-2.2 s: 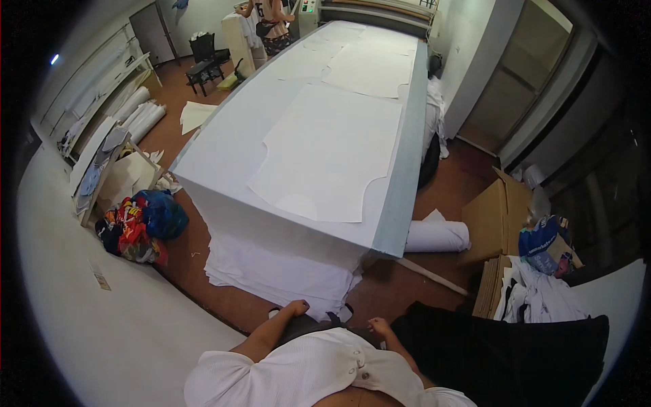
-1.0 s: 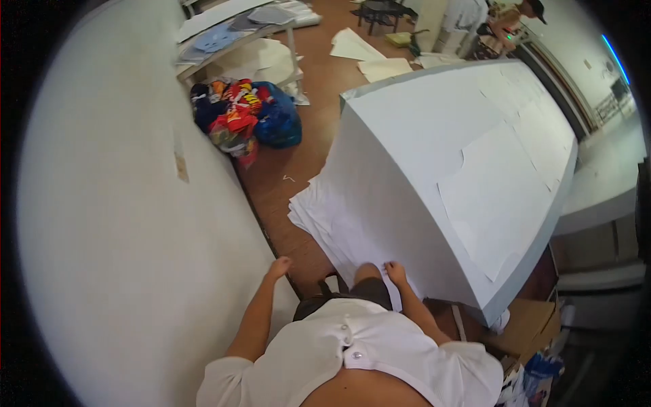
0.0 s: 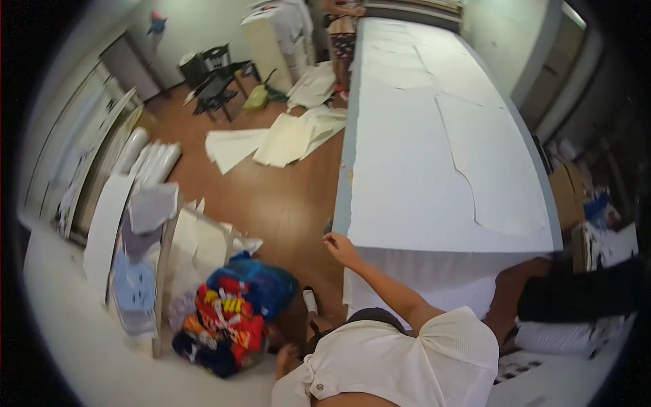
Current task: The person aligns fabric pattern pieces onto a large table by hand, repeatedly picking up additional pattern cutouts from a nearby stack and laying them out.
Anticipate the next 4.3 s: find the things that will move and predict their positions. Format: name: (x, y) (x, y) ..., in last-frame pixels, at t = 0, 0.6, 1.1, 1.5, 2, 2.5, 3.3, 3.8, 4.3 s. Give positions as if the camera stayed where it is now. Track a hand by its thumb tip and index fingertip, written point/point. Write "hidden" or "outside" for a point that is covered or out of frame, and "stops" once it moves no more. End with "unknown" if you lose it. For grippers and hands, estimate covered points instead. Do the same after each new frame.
left hand: (290, 344)/(293, 344) (253, 171)/(256, 173) (294, 121)/(295, 126) (321, 85)/(319, 90) (370, 61)/(371, 69) (378, 57)/(378, 65) unknown
right hand: (328, 241)/(327, 240) (372, 146)/(376, 139) (416, 98)/(424, 91) (440, 93)/(452, 92) (454, 94)/(464, 96) unknown

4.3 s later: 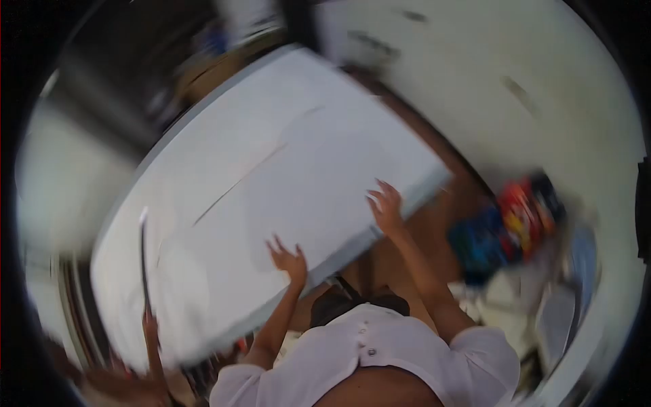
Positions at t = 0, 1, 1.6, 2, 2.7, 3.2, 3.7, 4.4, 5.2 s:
grey sleeve pattern piece with white back: (576, 318) (576, 318) (597, 319) (579, 349) outside (332, 403) (238, 370) (225, 290) (218, 290)
grey-purple sleeve pattern piece with white back: hidden hidden hidden hidden hidden hidden outside (217, 401) (196, 400)
left hand: (296, 247)/(274, 236) (594, 290)/(596, 284) (607, 310)/(606, 308) (590, 343)/(593, 349) outside outside outside outside (194, 405)/(192, 399)
right hand: (369, 199)/(369, 192) (580, 302)/(587, 310) (605, 320)/(601, 320) (585, 359)/(585, 356) outside outside (234, 378)/(238, 375) (230, 285)/(238, 286) (217, 287)/(228, 285)

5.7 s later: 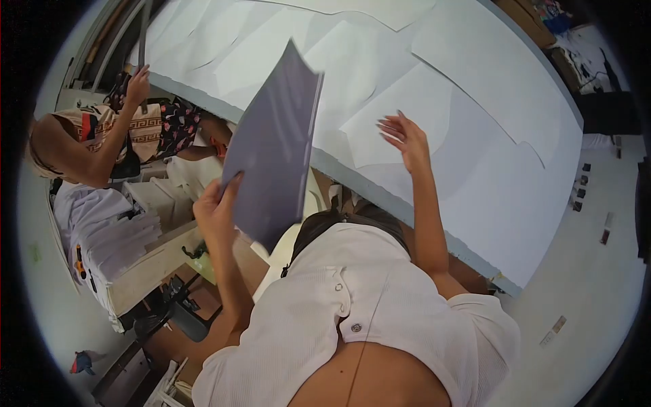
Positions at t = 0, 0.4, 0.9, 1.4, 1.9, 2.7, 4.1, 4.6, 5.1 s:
grey-purple sleeve pattern piece with white back: (273, 148) (443, 64) (542, 187) (554, 212) (492, 172) (469, 169) hidden (468, 160) (468, 160)
dark purple sleeve pattern piece with white back: hidden hidden hidden (514, 195) (341, 119) (321, 173) (371, 166) (370, 166) (388, 156)
left hand: (236, 179)/(238, 175) (388, 155)/(390, 142) (494, 199)/(498, 190) (514, 207)/(516, 203) (282, 186)/(279, 170) (273, 208)/(267, 195) (323, 213)/(319, 202) (323, 210)/(319, 199) (348, 199)/(339, 188)
right hand: (403, 115)/(389, 118) (393, 148)/(405, 114) (518, 191)/(512, 174) (543, 200)/(538, 191) (508, 186)/(508, 184) (491, 177)/(491, 177) unknown

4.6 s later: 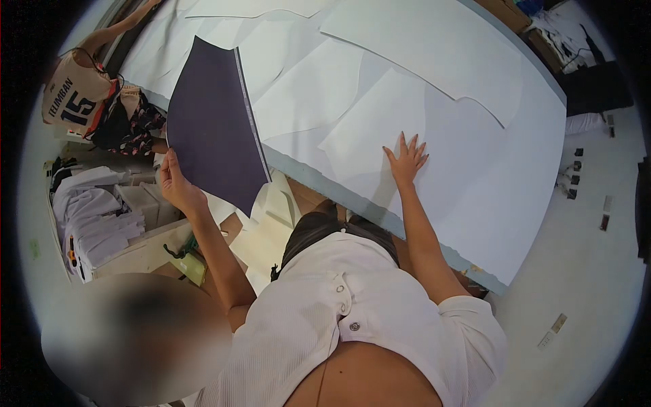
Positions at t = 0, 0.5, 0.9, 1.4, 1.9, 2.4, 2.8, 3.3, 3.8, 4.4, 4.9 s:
dark purple sleeve pattern piece with white back: (216, 124) (218, 111) (372, 67) (527, 193) (485, 392) outside outside (429, 403) (428, 402) (439, 399) (442, 403)
left hand: (170, 156)/(174, 151) (174, 142)/(176, 138) (378, 147)/(387, 136) (478, 185)/(474, 150) (478, 391)/(482, 391) outside outside outside outside outside outside
right hand: (384, 149)/(404, 134) (385, 140)/(405, 127) (405, 132)/(392, 116) (531, 225)/(528, 222) (465, 402)/(462, 399) outside outside outside (423, 406)/outside (434, 404)/(430, 406) (438, 406)/outside

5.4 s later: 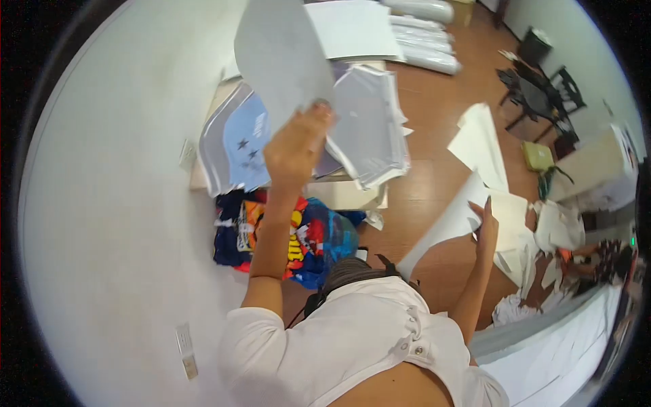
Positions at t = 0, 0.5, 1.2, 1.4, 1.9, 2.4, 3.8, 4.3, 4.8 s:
dark purple sleeve pattern piece with white back: (448, 224) (557, 249) (562, 285) (581, 281) (594, 287) (590, 294) (586, 300) stops
light blue star-print sleeve piece with white back: (285, 66) (545, 223) (581, 305) (582, 305) (586, 326) (542, 374) (553, 373) stops
left hand: (321, 128)/(328, 115) (538, 283)/(544, 281) (570, 281)/(568, 287) (594, 263)/(593, 269) (600, 288)/(598, 294) (598, 281)/(595, 284) (593, 293)/(591, 296) stops
right hand: (489, 204)/(473, 207) (553, 258)/(549, 264) (587, 333)/(579, 336) (591, 323)/(585, 325) (591, 345)/(589, 343) (544, 364)/(543, 362) (553, 364)/(551, 363) stops

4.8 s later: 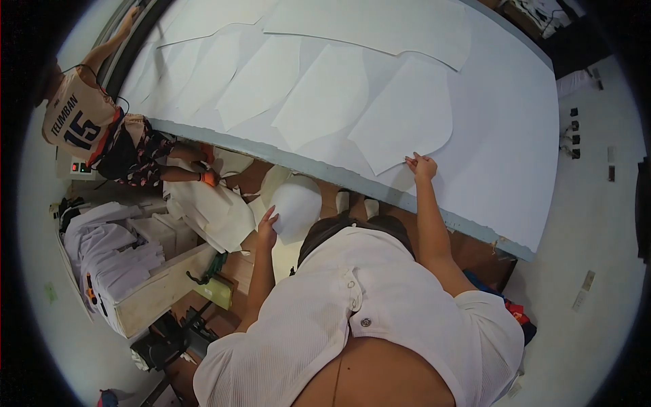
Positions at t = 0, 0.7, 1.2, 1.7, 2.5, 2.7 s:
dark purple sleeve pattern piece with white back: (295, 208) (295, 216) (295, 216) (480, 167) (510, 401) outside
left hand: (277, 216)/(275, 206) (278, 222)/(277, 211) (291, 230)/(300, 216) (455, 169)/(479, 140) (525, 399)/(523, 397) outside
right hand: (417, 153)/(421, 157) (411, 151)/(415, 155) (416, 144)/(421, 153) (507, 182)/(490, 165) (488, 400)/outside outside

